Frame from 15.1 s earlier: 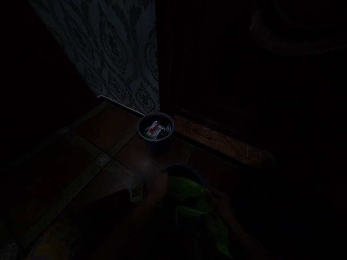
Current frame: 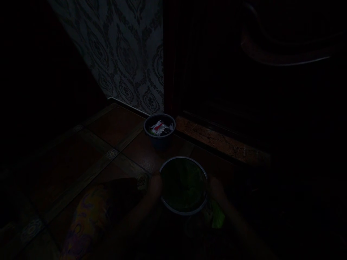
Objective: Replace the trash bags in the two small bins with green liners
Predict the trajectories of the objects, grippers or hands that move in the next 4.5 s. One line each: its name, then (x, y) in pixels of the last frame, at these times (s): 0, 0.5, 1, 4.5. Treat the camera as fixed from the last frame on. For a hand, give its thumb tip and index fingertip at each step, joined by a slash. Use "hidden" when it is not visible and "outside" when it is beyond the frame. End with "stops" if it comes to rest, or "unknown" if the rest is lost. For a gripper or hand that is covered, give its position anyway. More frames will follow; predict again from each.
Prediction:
right hand: (203, 179)/(202, 180) (202, 182)/(202, 187) (202, 183)/(201, 187) unknown

